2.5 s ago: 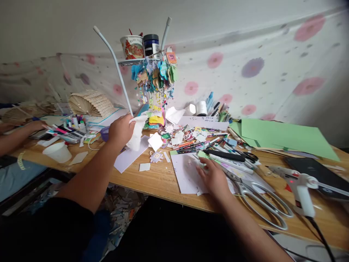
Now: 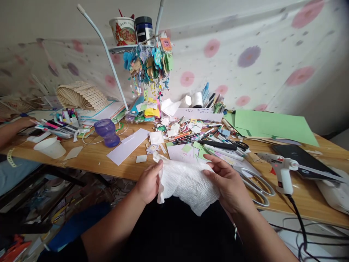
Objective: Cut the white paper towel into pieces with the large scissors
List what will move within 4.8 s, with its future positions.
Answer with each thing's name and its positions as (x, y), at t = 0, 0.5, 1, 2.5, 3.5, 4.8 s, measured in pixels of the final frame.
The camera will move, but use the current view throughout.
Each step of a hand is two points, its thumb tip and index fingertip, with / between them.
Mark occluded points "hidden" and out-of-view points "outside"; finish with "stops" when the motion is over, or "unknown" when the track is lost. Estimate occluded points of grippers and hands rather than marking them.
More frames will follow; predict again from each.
white paper towel: (187, 184) (188, 175) (182, 199) (185, 192) (184, 180) (177, 175)
left hand: (164, 162)/(171, 163) (165, 164)/(171, 165) (191, 190)/(194, 175) (181, 172)/(184, 170) (176, 166)/(179, 165) (173, 159)/(178, 162)
right hand: (204, 170)/(205, 157) (216, 168)/(217, 160) (186, 179)/(180, 167) (188, 175)/(187, 174) (190, 169)/(193, 178) (192, 170)/(194, 149)

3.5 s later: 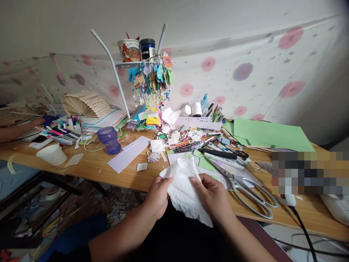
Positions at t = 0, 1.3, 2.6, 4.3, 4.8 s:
white paper towel: (185, 189) (178, 184) (179, 196) (147, 156) hidden
large silver scissors: (240, 186) (240, 186) (240, 186) (243, 198) (188, 212)
left hand: (177, 175)/(180, 174) (174, 167)/(179, 171) (183, 182)/(174, 189) (150, 138)/(156, 146) unknown
right hand: (191, 178)/(194, 188) (193, 179)/(195, 158) (181, 176)/(183, 178) (234, 198)/(223, 184) (198, 230)/(182, 205)

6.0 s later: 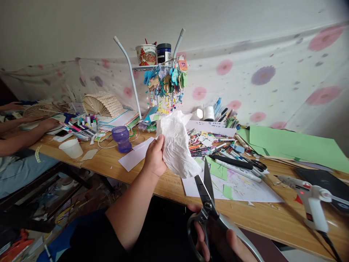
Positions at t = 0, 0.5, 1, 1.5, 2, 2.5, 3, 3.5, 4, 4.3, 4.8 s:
white paper towel: (177, 146) (187, 156) (183, 154) (182, 156) (183, 159) (185, 160) (187, 158) (185, 155) (186, 155) (186, 154) (183, 151)
large silver scissors: (210, 211) (218, 205) (217, 206) (220, 208) (220, 208) (222, 211) (220, 208) (219, 209) (221, 210) (219, 210) (215, 209)
left hand: (163, 134)/(170, 131) (170, 143)/(177, 140) (175, 150)/(176, 141) (175, 155)/(175, 143) (175, 155)/(176, 143) (178, 156)/(177, 144) (182, 160)/(182, 149) (182, 154)/(181, 145) (182, 153)/(180, 145) (182, 152)/(179, 142) (180, 151)/(177, 142)
right hand: (229, 228)/(193, 205) (231, 212)/(202, 199) (232, 213)/(201, 204) (238, 220)/(204, 206) (235, 220)/(201, 208) (232, 222)/(205, 212) (251, 226)/(203, 205) (240, 221)/(203, 209) (229, 220)/(206, 204) (244, 226)/(204, 208) (236, 228)/(197, 206)

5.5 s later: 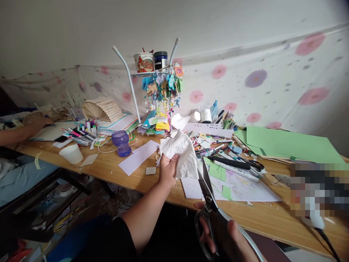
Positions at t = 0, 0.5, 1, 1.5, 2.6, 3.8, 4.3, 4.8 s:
white paper towel: (182, 154) (182, 155) (184, 157) (183, 159) (187, 162) (192, 166) (192, 171) (181, 165)
large silver scissors: (212, 206) (211, 206) (213, 204) (212, 204) (216, 203) (214, 201) (212, 204) (205, 196)
left hand: (178, 153)/(173, 143) (179, 155)/(176, 147) (176, 155)/(173, 146) (177, 157)/(174, 149) (182, 161)/(178, 150) (186, 165)/(183, 153) (181, 164)/(187, 158) (176, 153)/(177, 146)
right hand: (231, 220)/(197, 206) (232, 218)/(198, 207) (234, 218)/(199, 205) (232, 216)/(198, 203) (230, 212)/(202, 207) (233, 205)/(198, 199) (226, 209)/(197, 199) (214, 198)/(191, 191)

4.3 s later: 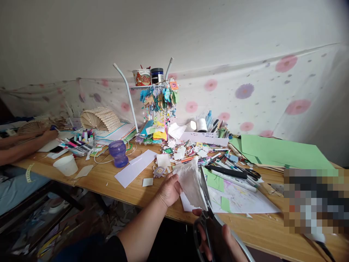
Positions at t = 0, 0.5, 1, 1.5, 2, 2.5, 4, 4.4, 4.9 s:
white paper towel: (189, 182) (178, 176) (168, 175) (173, 175) (174, 174) (176, 176) stops
large silver scissors: (211, 218) (203, 209) (192, 203) (197, 206) (201, 208) (201, 210) (201, 210) (198, 210) (197, 207)
left hand: (179, 175)/(185, 168) (173, 164)/(174, 156) (165, 164)/(166, 156) (172, 167)/(172, 158) (174, 169)/(173, 160) (175, 170)/(174, 162) (175, 171)/(177, 165) (172, 168)/(174, 164) (174, 169)/(174, 165)
right hand: (224, 223)/(196, 212) (211, 211)/(189, 204) (204, 206)/(181, 202) (210, 212)/(187, 208) (215, 213)/(187, 206) (210, 215)/(191, 214) (216, 218)/(190, 208) (213, 219)/(189, 215) (212, 212)/(189, 218)

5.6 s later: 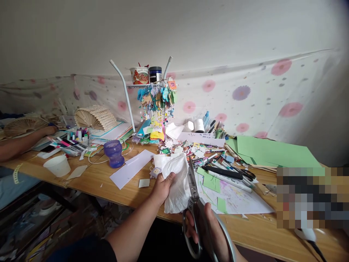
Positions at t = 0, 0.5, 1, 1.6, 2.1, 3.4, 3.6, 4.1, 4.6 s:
white paper towel: (176, 182) (177, 183) (180, 185) (179, 186) (178, 185) (179, 185) (180, 187) (178, 186) (192, 210)
large silver scissors: (197, 203) (199, 202) (200, 203) (201, 203) (201, 203) (201, 196) (204, 197) (222, 189) (228, 194)
left hand: (174, 171)/(175, 166) (176, 173)/(178, 169) (176, 173)/(179, 170) (177, 173)/(178, 170) (176, 172)/(177, 168) (175, 175)/(180, 173) (176, 176)/(180, 172) (176, 173)/(176, 171) (200, 194)/(203, 194)
right hand: (207, 202)/(190, 224) (214, 201)/(188, 211) (215, 205)/(190, 208) (219, 205)/(192, 214) (217, 201)/(192, 213) (218, 201)/(188, 199) (218, 199)/(192, 196) (226, 195)/(224, 183) (202, 195)/(204, 193)

